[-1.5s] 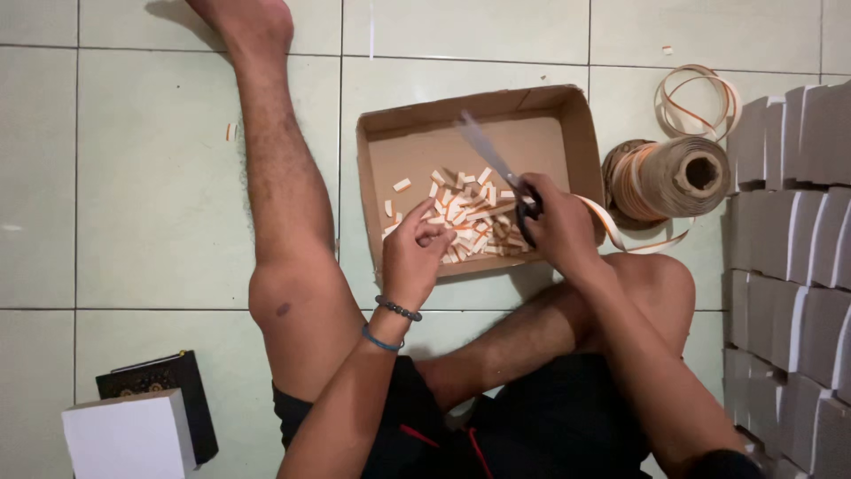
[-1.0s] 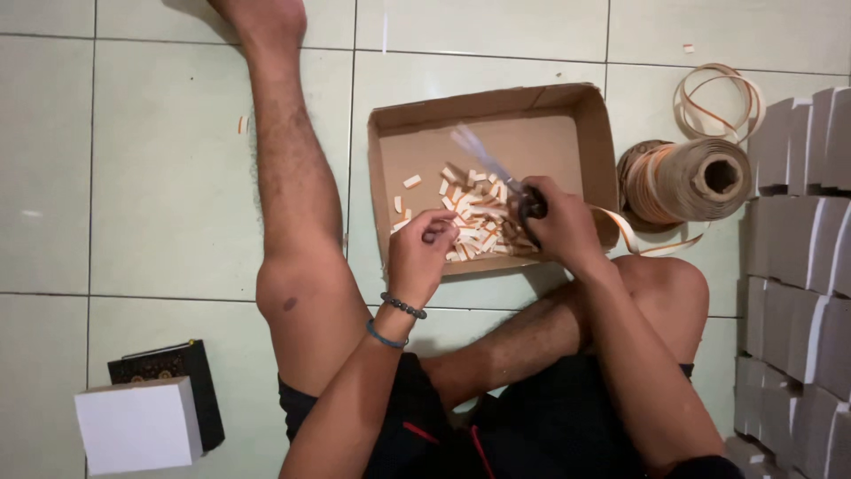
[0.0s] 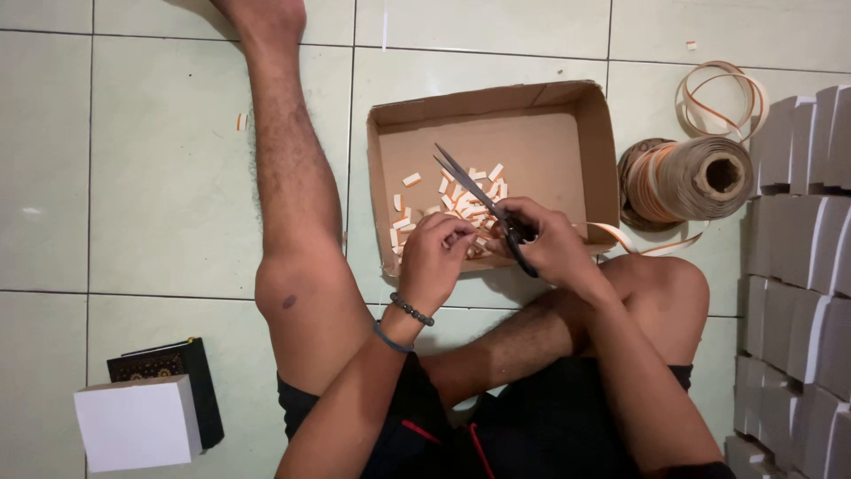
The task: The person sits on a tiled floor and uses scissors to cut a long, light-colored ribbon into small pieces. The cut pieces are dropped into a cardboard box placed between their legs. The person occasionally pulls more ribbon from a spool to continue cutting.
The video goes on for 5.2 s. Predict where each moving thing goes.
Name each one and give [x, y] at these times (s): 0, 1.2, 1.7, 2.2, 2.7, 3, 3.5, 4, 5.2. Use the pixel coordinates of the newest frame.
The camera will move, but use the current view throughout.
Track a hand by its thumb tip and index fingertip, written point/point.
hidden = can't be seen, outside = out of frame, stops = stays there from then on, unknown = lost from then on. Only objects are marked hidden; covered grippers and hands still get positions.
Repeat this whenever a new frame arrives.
black-handled scissors: [495, 212] [498, 209] [561, 225] [487, 301] [484, 291] [479, 263] [477, 263] [478, 262] [524, 189]
cream ribbon with orange edge: [614, 233] [615, 233] [618, 234] [598, 222] [604, 222] [604, 224] [601, 225] [601, 222] [609, 213]
left hand: [475, 237]/[476, 231] [480, 245]/[487, 239] [470, 235]/[476, 234] [458, 229]/[464, 233] [455, 228]/[460, 224] [455, 228]/[461, 225] [454, 228]/[460, 227] [456, 229]/[462, 228] [449, 220]/[451, 210]
right hand: [486, 251]/[491, 207] [489, 251]/[490, 211] [532, 221]/[552, 188] [475, 332]/[468, 322] [475, 320]/[464, 307] [465, 287]/[458, 274] [464, 287]/[456, 270] [462, 286]/[456, 273] [516, 225]/[527, 193]

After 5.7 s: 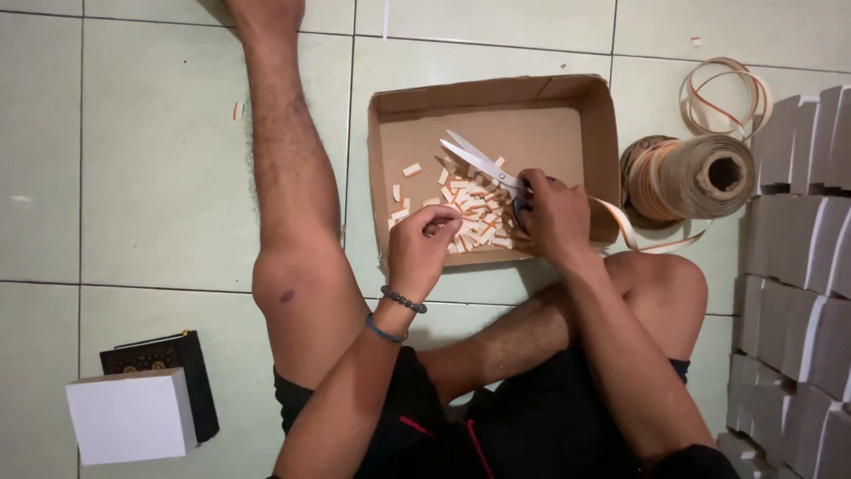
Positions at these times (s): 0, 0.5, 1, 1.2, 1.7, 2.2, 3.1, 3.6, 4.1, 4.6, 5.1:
black-handled scissors: [507, 181] [516, 192] [512, 196] [509, 197] [511, 197] [509, 198] [482, 266] [482, 265] [482, 259] [541, 173] [538, 176]
cream ribbon with orange edge: [617, 216] [612, 234] [612, 233] [612, 232] [612, 233] [612, 230] [602, 221] [600, 220] [599, 214] [624, 226] [623, 227]
left hand: [457, 225]/[460, 216] [473, 224]/[470, 204] [475, 228]/[477, 218] [473, 228]/[477, 218] [478, 230]/[480, 221] [480, 235]/[484, 225] [463, 225]/[464, 217] [465, 227]/[466, 218] [468, 228]/[469, 218] [461, 229]/[457, 196] [461, 226]/[462, 219]
right hand: [524, 212]/[525, 179] [499, 233]/[507, 194] [495, 238]/[500, 196] [490, 237]/[495, 198] [492, 235]/[498, 199] [494, 233]/[504, 190] [470, 296]/[463, 281] [471, 291]/[462, 277] [470, 288]/[463, 274] [543, 206]/[554, 178] [553, 215]/[559, 182]

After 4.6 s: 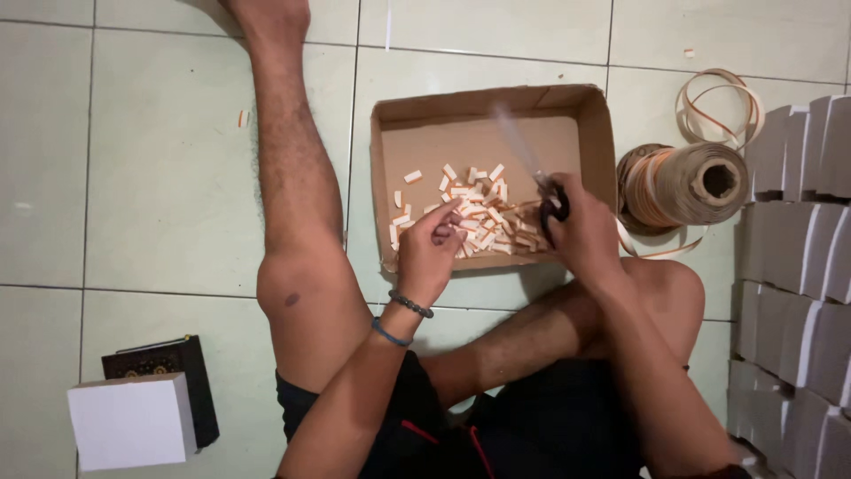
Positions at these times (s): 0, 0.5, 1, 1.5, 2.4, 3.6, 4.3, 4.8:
black-handled scissors: [540, 180] [537, 183] [531, 193] [568, 187] [537, 210] [511, 209] [512, 219] [512, 216]
cream ribbon with orange edge: [621, 232] [621, 233] [619, 228] [670, 243] [637, 248] [611, 252] stops
left hand: [461, 234]/[458, 202] [461, 232]/[462, 224] [463, 229]/[463, 222] [466, 231]/[470, 223] [476, 227]/[475, 221] [488, 236]/[488, 229] [491, 242]/[492, 235] [491, 247]/[492, 238]
right hand: [542, 212]/[553, 185] [551, 221]/[557, 189] [552, 220]/[551, 193] [595, 210]/[593, 187] [541, 244]/[545, 212] [497, 240]/[507, 212] [502, 245]/[506, 215] [501, 246]/[505, 213]

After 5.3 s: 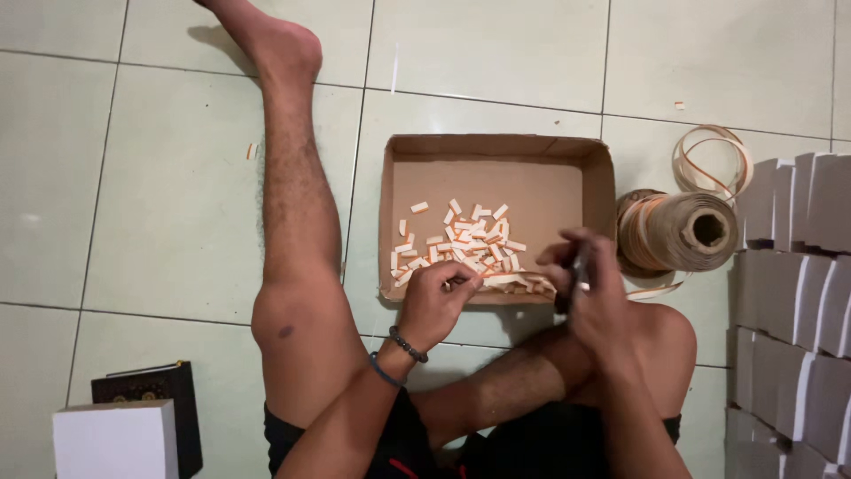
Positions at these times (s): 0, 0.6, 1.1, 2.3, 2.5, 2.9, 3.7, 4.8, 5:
black-handled scissors: [577, 273] [490, 346] [482, 302] [482, 302] [484, 300] [501, 300] [539, 227] [514, 241] [495, 248]
cream ribbon with orange edge: [630, 293] [579, 277] [581, 272] [584, 272] [585, 276] [589, 259] [628, 293] [610, 291] [593, 289]
left hand: [478, 283]/[481, 282] [464, 269]/[461, 277] [464, 271]/[462, 283] [469, 276]/[472, 277] [470, 279]/[473, 280] [469, 273]/[475, 268] [469, 265]/[474, 255] [473, 266]/[476, 258] [476, 270]/[478, 263]
right hand: [543, 266]/[565, 230] [479, 377]/[469, 361] [469, 334]/[462, 316] [470, 332]/[465, 313] [472, 330]/[465, 311] [479, 322]/[487, 303] [552, 260]/[552, 226] [496, 271]/[509, 236] [496, 272]/[496, 240]

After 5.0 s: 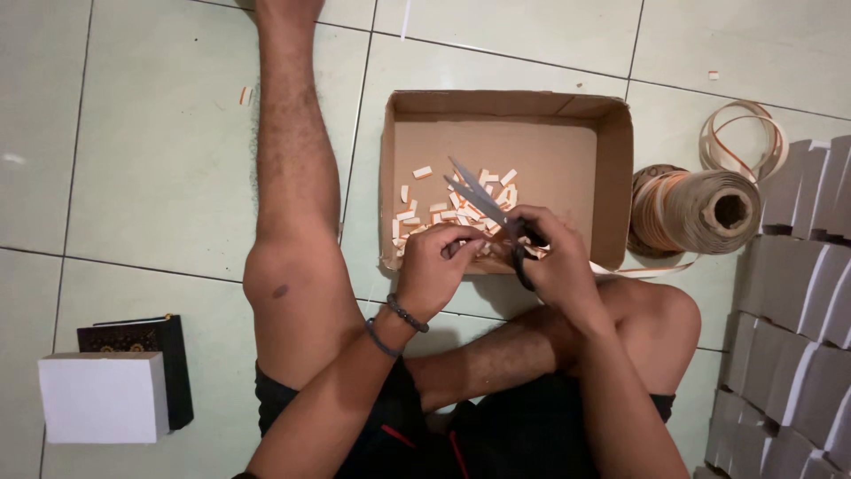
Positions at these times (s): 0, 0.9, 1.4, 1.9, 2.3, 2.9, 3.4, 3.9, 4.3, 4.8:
black-handled scissors: [504, 221] [515, 223] [512, 233] [586, 240] [492, 335] [482, 291] [481, 280] [480, 278] [484, 272] [498, 270]
cream ribbon with orange edge: [605, 270] [606, 270] [605, 269] [546, 251] [573, 262] [581, 266] [581, 263] [578, 259] [581, 260] [597, 241]
left hand: [482, 242]/[485, 236] [489, 248]/[495, 240] [487, 253]/[493, 246] [478, 246]/[484, 244] [474, 241]/[475, 245] stops
right hand: [503, 245]/[506, 212] [499, 252]/[511, 221] [498, 258]/[510, 224] [553, 238]/[588, 201] [477, 366]/[459, 349] [467, 318]/[459, 309] [464, 307]/[457, 289] [466, 306]/[459, 293] [468, 297]/[461, 282] [473, 295]/[476, 282]

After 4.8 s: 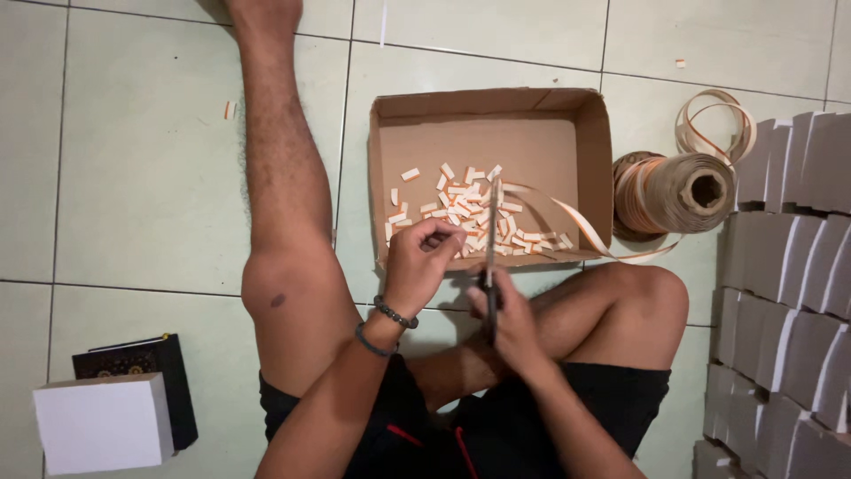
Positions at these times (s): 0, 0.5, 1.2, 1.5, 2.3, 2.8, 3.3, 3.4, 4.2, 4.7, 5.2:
black-handled scissors: [491, 262] [519, 193] [528, 197] [510, 211] [516, 202] [504, 213] [502, 221] [501, 222] [500, 211] stops
cream ribbon with orange edge: [584, 226] [616, 255] [617, 257] [610, 257] [610, 260] [605, 259] [602, 256] stops
left hand: [460, 239]/[465, 233] [454, 232]/[446, 204] [451, 230]/[452, 213] [451, 230]/[454, 212] [454, 229]/[452, 205] [454, 227]/[452, 206] [458, 226]/[457, 211] [454, 223]/[453, 216] [473, 235]/[476, 227] stops
right hand: [469, 288]/[471, 276] [536, 233]/[540, 190] [522, 223]/[536, 196] [515, 235]/[517, 203] [517, 225]/[524, 202] [505, 235]/[508, 207] [493, 244]/[504, 213] [494, 247]/[504, 214] [482, 242]/[493, 211] stops

